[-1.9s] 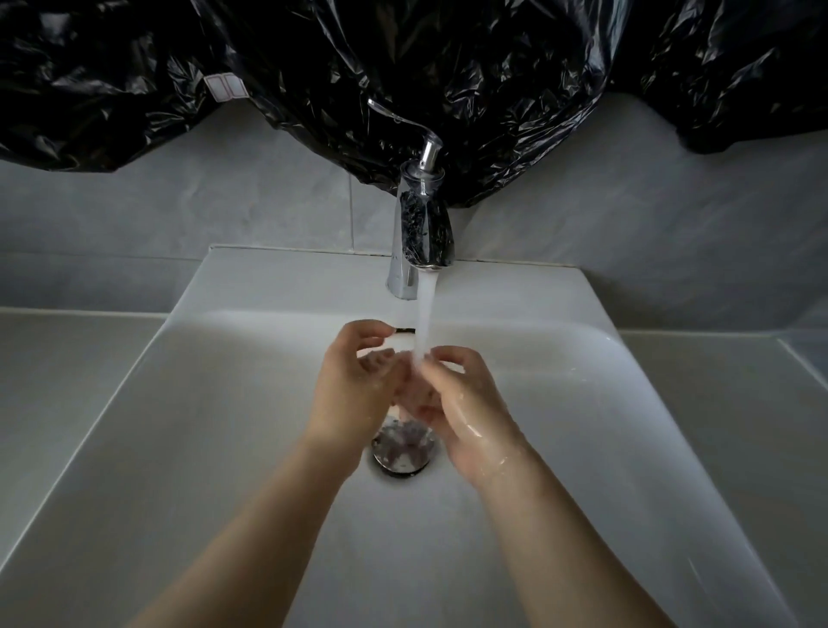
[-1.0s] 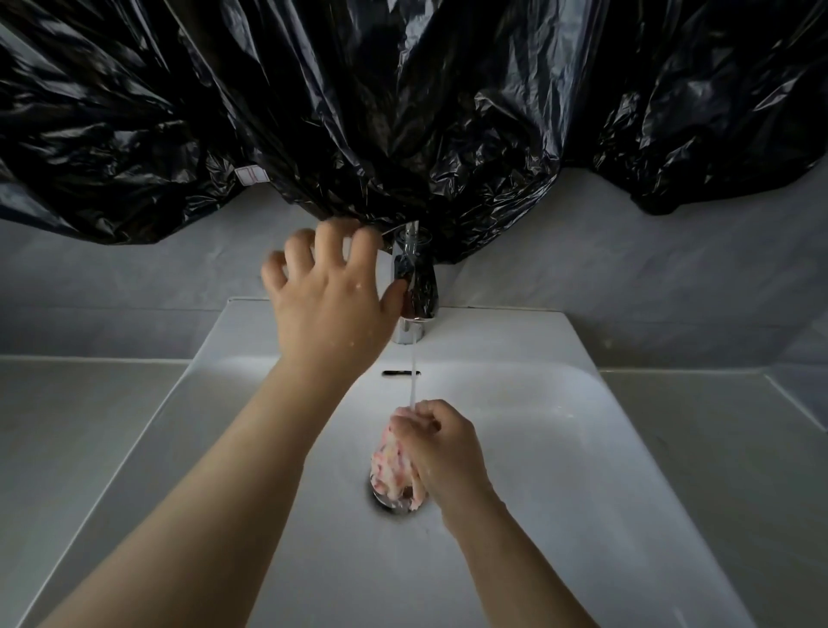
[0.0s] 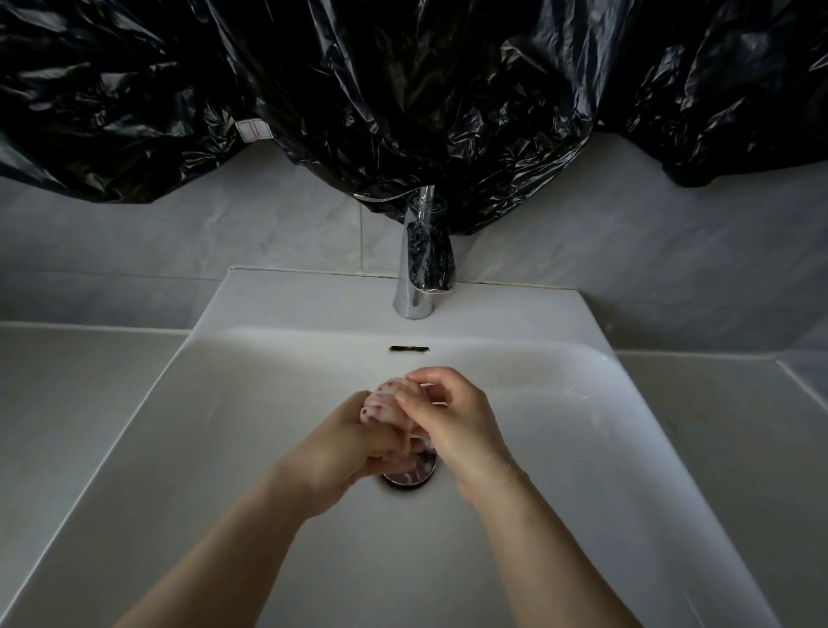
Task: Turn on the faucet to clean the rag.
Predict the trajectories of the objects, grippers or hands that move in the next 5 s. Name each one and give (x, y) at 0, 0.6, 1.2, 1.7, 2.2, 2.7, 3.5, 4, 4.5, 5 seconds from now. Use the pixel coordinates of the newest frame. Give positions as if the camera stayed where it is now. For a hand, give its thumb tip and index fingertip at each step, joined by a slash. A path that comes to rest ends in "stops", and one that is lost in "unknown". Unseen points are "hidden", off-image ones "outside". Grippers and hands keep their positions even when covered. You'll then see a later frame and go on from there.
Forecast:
pink dotted rag: (389, 413) (383, 413) (391, 433) (388, 417) (384, 399) (380, 381) (411, 384) (412, 404) (407, 395) (390, 372)
left hand: (405, 453)/(430, 420) (388, 422)/(378, 409) (382, 426)/(382, 440) (377, 442)/(383, 442) (372, 421)/(386, 403) (379, 441)/(369, 425) (398, 360)/(384, 363) (388, 382)/(358, 392) (393, 423)/(375, 400) (365, 335)/(367, 359)
right hand: (394, 390)/(400, 379) (372, 396)/(386, 400) (395, 387)/(399, 417) (425, 463)/(409, 424) (394, 441)/(393, 444) (427, 434)/(389, 365) (422, 377)/(438, 402) (407, 443)/(424, 439) (394, 425)/(395, 393) (397, 398)/(421, 396)

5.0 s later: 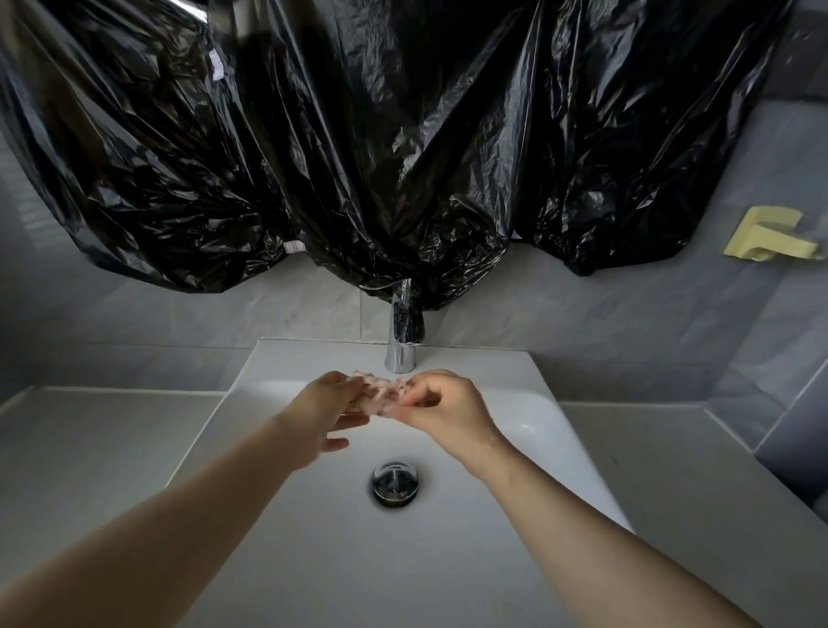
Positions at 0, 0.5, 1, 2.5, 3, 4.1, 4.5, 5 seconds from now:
pink dotted rag: (382, 396) (395, 398) (389, 382) (391, 416) (362, 403) (380, 431) (384, 420) (416, 418)
left hand: (365, 375)/(366, 390) (397, 400)/(383, 373) (370, 341)/(366, 355) (373, 355)/(387, 351) (301, 303)/(318, 324) (303, 369)/(309, 360) (320, 373)/(318, 380) (400, 380)/(410, 376)
right hand: (386, 412)/(401, 406) (430, 379)/(425, 371) (395, 362)/(403, 343) (411, 410)/(433, 405) (423, 443)/(435, 430) (425, 413)/(444, 410) (442, 374)/(459, 386) (441, 361)/(433, 368)

